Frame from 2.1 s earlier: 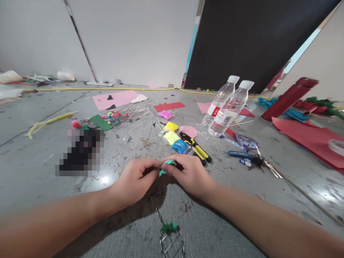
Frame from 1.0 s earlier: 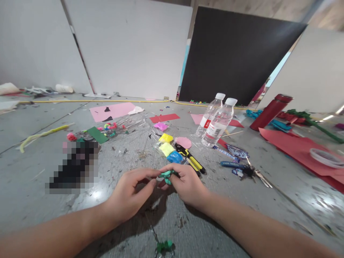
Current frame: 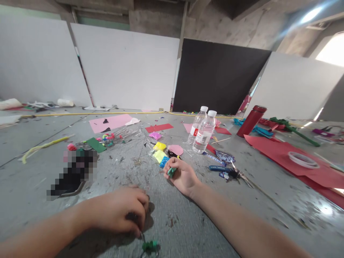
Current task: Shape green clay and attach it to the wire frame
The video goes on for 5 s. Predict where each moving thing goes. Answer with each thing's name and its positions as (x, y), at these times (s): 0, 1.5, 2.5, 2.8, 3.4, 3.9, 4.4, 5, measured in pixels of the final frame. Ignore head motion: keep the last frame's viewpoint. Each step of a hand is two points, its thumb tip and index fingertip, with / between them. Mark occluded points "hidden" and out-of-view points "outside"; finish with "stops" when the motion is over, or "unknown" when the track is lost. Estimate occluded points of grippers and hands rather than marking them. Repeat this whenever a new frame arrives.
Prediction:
green clay lump: (171, 172) (144, 193) (140, 190) (138, 191) (138, 188) (140, 187) (136, 185) (142, 194)
wire frame with green clay leaves: (150, 247) (142, 173) stops
left hand: (144, 236)/(140, 236) (155, 197)/(153, 199) (151, 194)/(151, 193) (152, 195)/(150, 197) (150, 190)/(149, 185) (151, 188)/(152, 189) (149, 184)/(148, 190) (152, 198)/(153, 193)
right hand: (171, 166)/(172, 166) (154, 198)/(152, 202) unknown

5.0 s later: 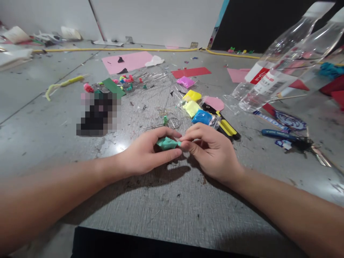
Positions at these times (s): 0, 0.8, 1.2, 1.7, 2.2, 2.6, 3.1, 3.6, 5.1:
green clay lump: (168, 144) (161, 144) (159, 138) (157, 136) (155, 135) (155, 134) (157, 135) (157, 136) (159, 138)
left hand: (181, 151)/(180, 145) (176, 149)/(175, 150) (173, 140)/(175, 144) (173, 136)/(172, 142) (163, 124)/(167, 130) (163, 123)/(167, 130) (166, 127)/(167, 132) (166, 127)/(167, 132) (168, 129)/(168, 134)
right hand: (180, 143)/(181, 146) (184, 140)/(182, 142) (177, 147)/(181, 146) (182, 143)/(178, 147) (179, 150)/(177, 152) (178, 149)/(178, 155) (177, 148)/(177, 151) (177, 146)/(180, 144) (173, 164)/(177, 147)

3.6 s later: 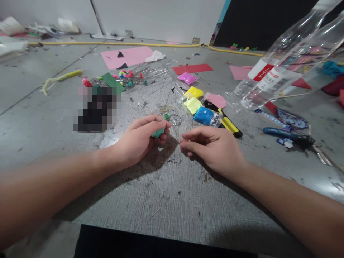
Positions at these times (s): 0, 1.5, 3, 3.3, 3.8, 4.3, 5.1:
green clay lump: (158, 133) (160, 134) (160, 135) (160, 135) (161, 136) (162, 136) (170, 138)
left hand: (167, 123)/(169, 128) (169, 125)/(169, 130) (171, 127)/(170, 132) (171, 127)/(169, 132) (171, 128)/(169, 133) (172, 129)/(171, 133) (179, 143)/(176, 138)
right hand: (179, 142)/(181, 141) (174, 162)/(178, 144) (182, 154)/(184, 144) (183, 156)/(184, 144) (181, 145)/(185, 142) (179, 151)/(184, 140) (184, 145)/(179, 141)

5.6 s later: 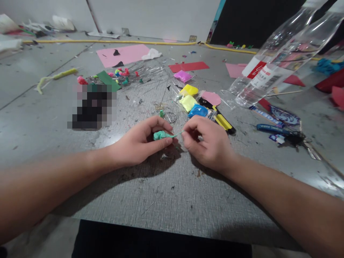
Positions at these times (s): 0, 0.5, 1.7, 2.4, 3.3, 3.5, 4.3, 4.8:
green clay lump: (162, 135) (152, 127) (146, 124) (146, 124) (146, 124) (146, 124) (146, 124) (149, 123)
small green clay piece: hidden (179, 150) (175, 149) (172, 149) (172, 146) (172, 145) (169, 150) (176, 149)
left hand: (171, 139)/(172, 132) (153, 129)/(161, 125) (178, 155)/(168, 156) (176, 157)/(166, 155) (170, 146)/(166, 147) (169, 146)/(167, 146) (171, 148)/(167, 149) (163, 133)/(161, 130)
right hand: (184, 133)/(186, 139) (179, 133)/(175, 134) (170, 156)/(163, 151) (168, 152)/(165, 150) (175, 137)/(174, 140) (173, 140)/(174, 142) (173, 155)/(163, 153) (181, 133)/(180, 142)

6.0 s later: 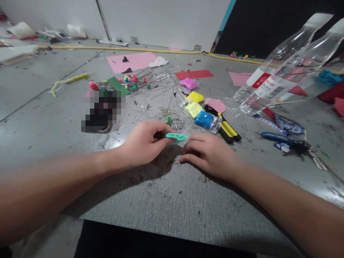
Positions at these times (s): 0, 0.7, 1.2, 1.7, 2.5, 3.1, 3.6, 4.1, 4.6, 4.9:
green clay lump: (176, 137) (187, 141) (190, 151) (179, 145) (175, 141) (170, 143) (168, 144) (167, 144) (167, 144) (166, 140)
left hand: (174, 138)/(175, 140) (183, 146)/(184, 151) (187, 157)/(187, 150) (181, 148)/(182, 152) (183, 149)/(183, 138) (178, 135)/(180, 136) (177, 133)/(178, 138) (178, 134)/(174, 143) (178, 135)/(176, 143) (179, 139)/(176, 146)
right hand: (178, 158)/(186, 157) (184, 148)/(190, 149) (189, 152)/(184, 156) (180, 149)/(178, 142) (184, 146)/(184, 148) (182, 146)/(184, 150) (187, 142)/(178, 139) (180, 148)/(183, 151) (179, 149)/(181, 145) (181, 143)/(190, 150)

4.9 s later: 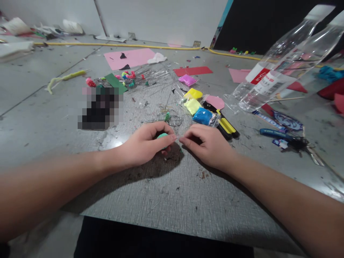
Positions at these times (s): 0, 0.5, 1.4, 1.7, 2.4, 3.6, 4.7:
green clay lump: (163, 137) (164, 136) (165, 134) (165, 133) (164, 136) (168, 152) (164, 141)
left hand: (176, 136)/(174, 143) (172, 142)/(176, 139) (180, 149)/(181, 150) (179, 135)/(176, 139) (180, 140)/(179, 143) (174, 154)/(177, 155) (179, 146)/(182, 145)
right hand: (178, 140)/(187, 147) (180, 147)/(185, 151) (184, 136)/(191, 140) (183, 142)/(186, 137) (186, 142)/(177, 142) (182, 137)/(188, 142) (183, 134)/(182, 134)

